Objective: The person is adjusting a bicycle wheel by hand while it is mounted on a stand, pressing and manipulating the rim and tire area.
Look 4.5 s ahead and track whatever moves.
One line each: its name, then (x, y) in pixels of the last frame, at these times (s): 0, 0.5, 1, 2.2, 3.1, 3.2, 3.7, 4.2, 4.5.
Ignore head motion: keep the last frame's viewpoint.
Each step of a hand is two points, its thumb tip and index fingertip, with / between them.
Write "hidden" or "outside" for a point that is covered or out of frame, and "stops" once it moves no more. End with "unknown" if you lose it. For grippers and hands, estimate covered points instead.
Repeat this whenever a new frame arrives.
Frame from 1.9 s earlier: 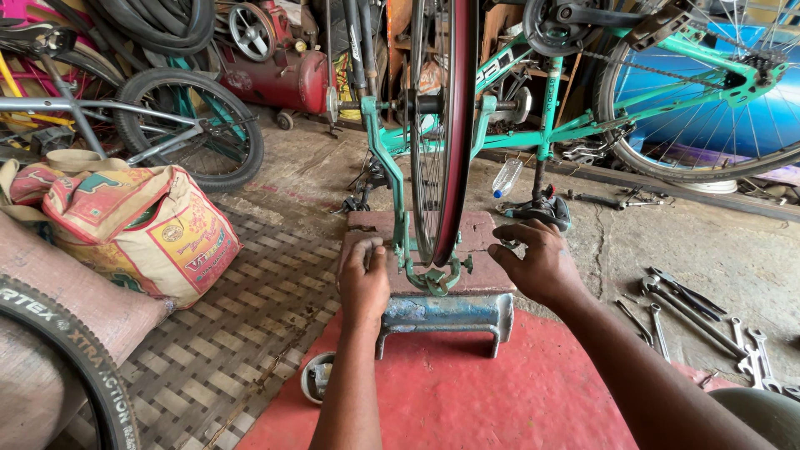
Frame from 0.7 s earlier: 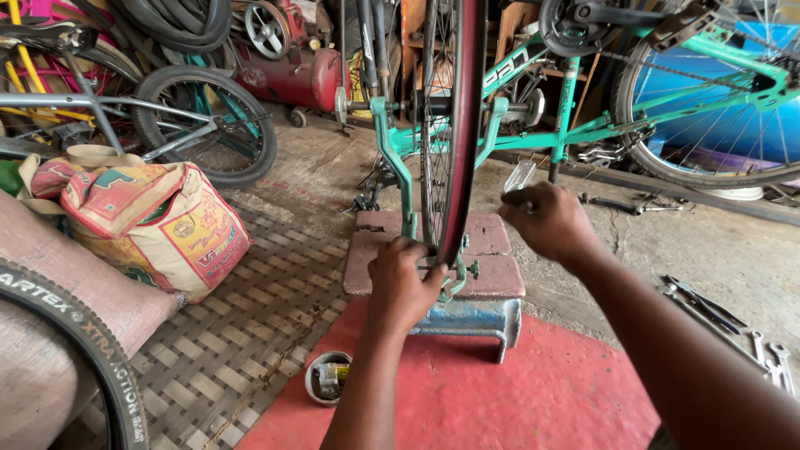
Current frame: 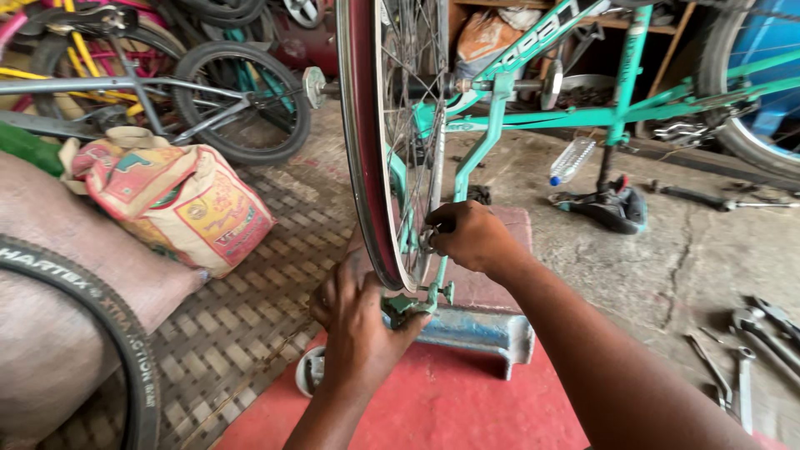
spoked bicycle wheel with silver rim: (398, 112) (369, 104) (359, 102) stops
round metal spoke wrench: (429, 235) (404, 228) (378, 234) (389, 237) (393, 237) (400, 233) (378, 233) (366, 242) (369, 245)
left hand: (428, 318)/(384, 267) (368, 299)/(334, 263) (364, 292)/(344, 280) (363, 280)/(352, 276) stops
right hand: (432, 242)/(431, 223) (412, 236)/(409, 217) (384, 238)/(379, 222) (387, 240)/(404, 241) (394, 235)/(394, 232) (399, 228)/(399, 226) (380, 228)/(378, 222) (368, 230)/(368, 231) (361, 240)/(374, 234)

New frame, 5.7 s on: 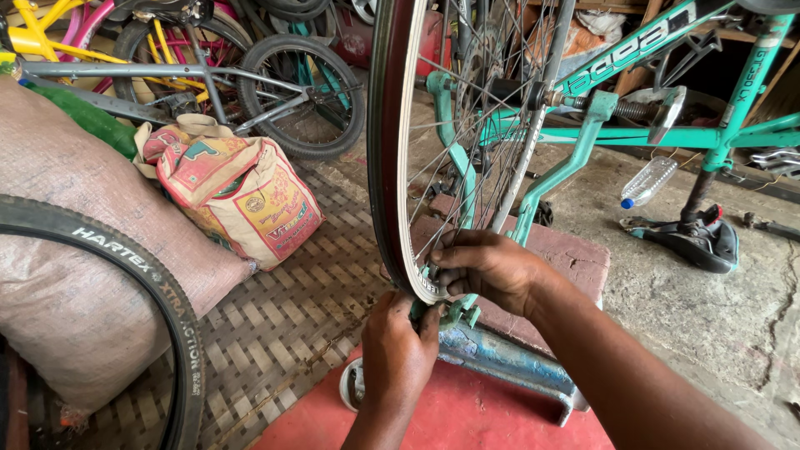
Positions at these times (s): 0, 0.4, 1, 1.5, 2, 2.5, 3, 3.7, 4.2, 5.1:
round metal spoke wrench: (434, 267) (438, 265) (444, 267) (446, 269) (445, 265) (479, 250) (465, 257) (463, 257) (475, 255) (458, 258)
right hand: (437, 258)/(435, 250) (434, 262)/(444, 255) (452, 276)/(444, 252) (450, 266)/(462, 260) (444, 271)/(444, 247) (486, 247)/(483, 238) (469, 257)/(466, 250) (468, 266)/(462, 251) (479, 254)/(480, 264) (462, 258)/(460, 248)

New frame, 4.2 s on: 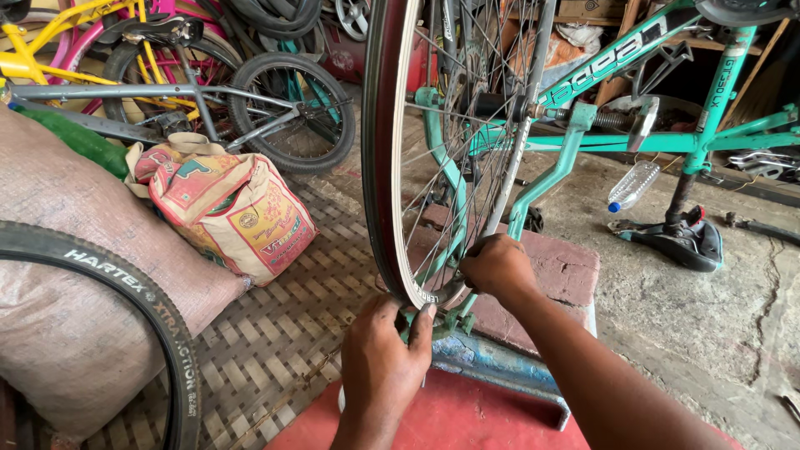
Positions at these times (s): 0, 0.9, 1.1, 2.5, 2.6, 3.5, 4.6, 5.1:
round metal spoke wrench: (464, 265) (447, 269) (446, 269) (442, 270) (447, 268) (435, 273) stops
right hand: (468, 264)/(469, 273) (451, 269)/(449, 258) (448, 276)/(443, 257) (451, 267)/(443, 260) (456, 263)/(448, 258) (445, 282)/(427, 258) (425, 274)/(450, 270) (439, 281)/(433, 262)

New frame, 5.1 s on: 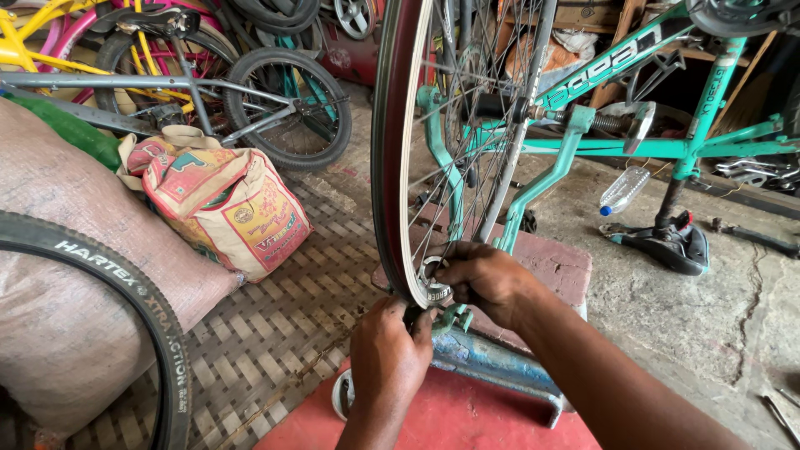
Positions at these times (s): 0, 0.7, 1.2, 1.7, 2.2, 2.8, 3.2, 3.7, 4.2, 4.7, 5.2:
spoked bicycle wheel with silver rim: (461, 121) (463, 121) (469, 118) (476, 109) (470, 105) (454, 95) (457, 91) (469, 91) (482, 63) (482, 63) (462, 87)
round metal spoke wrench: (432, 271) (451, 250) (560, 222) (617, 193) (640, 145) (585, 185) (524, 187) (489, 196) (440, 183) (410, 179) (527, 18)
green truing stand with wooden base: (498, 233) (498, 233) (498, 233) (492, 286) (502, 261) (483, 280) (454, 301) (524, 134) stops
left hand: (431, 312)/(416, 306) (432, 314)/(420, 311) (439, 283)/(414, 283) (449, 281)/(433, 268) (448, 289)/(436, 270) (309, 196)/(302, 187) (362, 208)/(336, 157) (348, 134)/(373, 102) (390, 165)/(378, 121) (413, 171)/(406, 171) (297, 157)/(272, 116)
right hand: (439, 276)/(432, 258) (453, 254)/(447, 241) (557, 215)/(551, 213) (609, 197)/(612, 179) (656, 130)/(653, 109) (591, 171)/(592, 145) (530, 186)/(540, 163) (477, 191)/(485, 188) (437, 183)/(431, 171) (406, 204)/(399, 144) (506, 25)/(500, 7)

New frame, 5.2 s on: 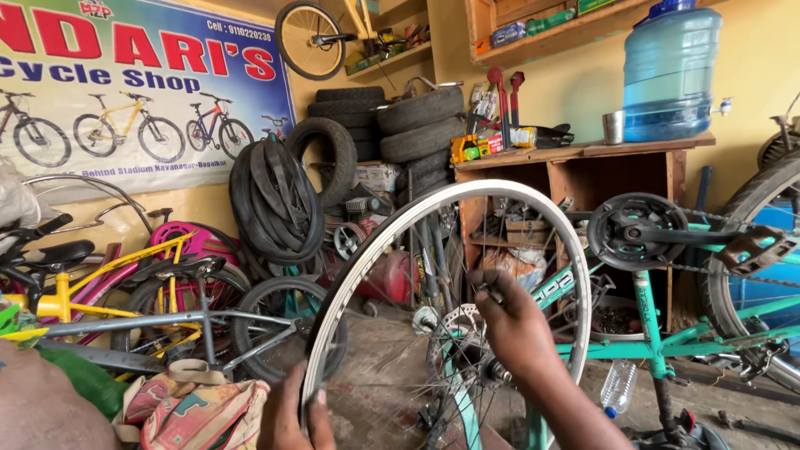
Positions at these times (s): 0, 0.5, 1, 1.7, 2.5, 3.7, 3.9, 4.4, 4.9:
spoked bicycle wheel with silver rim: (452, 344) (444, 336) (440, 338) (438, 340) (449, 346) (446, 357) (436, 364) (444, 361) (437, 365)
round metal spoke wrench: (490, 294) hidden hidden hidden hidden hidden hidden hidden (359, 426)
left hand: (319, 395)/(302, 362) (312, 407)/(291, 392) (302, 407)/(280, 390) (303, 409)/(274, 389) (312, 417)/(275, 393) outside/(299, 440) (302, 444)/(288, 421) outside/(304, 449) (308, 447)/(287, 419)
right hand: (477, 300)/(470, 284) (497, 302)/(495, 282) (508, 301)/(508, 280) (529, 299)/(539, 272) (559, 316)/(586, 284) (473, 355)/(478, 345) (453, 382)/(451, 372) outside (365, 424)/(364, 427)

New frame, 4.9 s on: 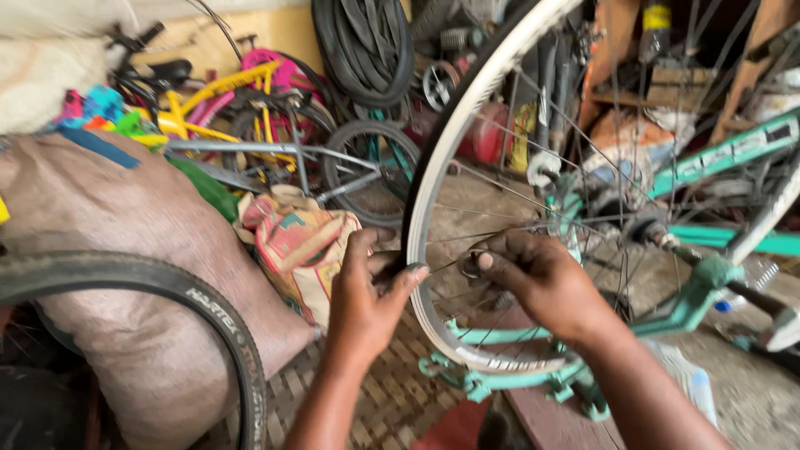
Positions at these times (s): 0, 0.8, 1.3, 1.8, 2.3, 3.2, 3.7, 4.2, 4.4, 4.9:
spoked bicycle wheel with silver rim: (606, 194) (616, 186) (617, 183) (615, 183) (613, 184) (617, 189) (597, 179) (615, 181) (625, 187) (631, 190)
round metal spoke wrench: (472, 262) (481, 230) (478, 235) (465, 237) (439, 243) (469, 177) (455, 180) (649, 100) (631, 122) (610, 134)
left hand: (420, 271)/(397, 243) (416, 247)/(410, 239) (440, 250)/(425, 237) (443, 250)/(432, 243) (444, 248)/(441, 246) (424, 214)/(410, 183) (424, 205)/(417, 181) (448, 217)/(483, 162) (466, 213)/(486, 163) (476, 225)/(485, 166)
right hand: (481, 260)/(476, 265) (514, 227)/(496, 224) (510, 229)/(487, 233) (494, 236)/(471, 235) (456, 278)/(455, 241) (477, 208)/(481, 190) (457, 210)/(458, 189) (643, 132)/(655, 123) (628, 150)/(637, 143) (608, 163)/(616, 154)

